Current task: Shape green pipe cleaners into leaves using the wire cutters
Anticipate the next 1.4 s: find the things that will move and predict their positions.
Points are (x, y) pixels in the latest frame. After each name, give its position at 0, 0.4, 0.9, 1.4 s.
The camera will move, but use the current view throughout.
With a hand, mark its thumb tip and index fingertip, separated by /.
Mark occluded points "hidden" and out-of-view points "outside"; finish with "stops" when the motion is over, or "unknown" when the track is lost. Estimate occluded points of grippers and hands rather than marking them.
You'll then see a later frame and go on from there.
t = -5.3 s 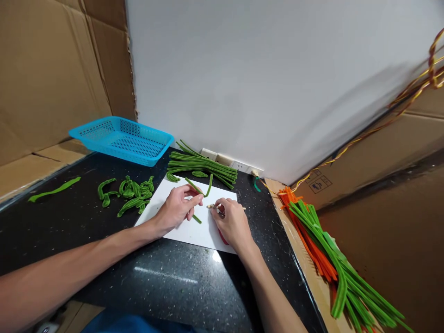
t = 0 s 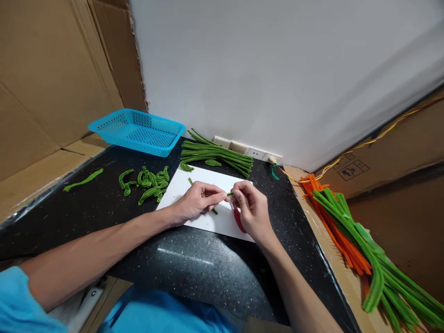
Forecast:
left hand: (230, 195)/(227, 203) (229, 193)/(224, 201) (227, 189)/(218, 199) (226, 186)/(216, 200)

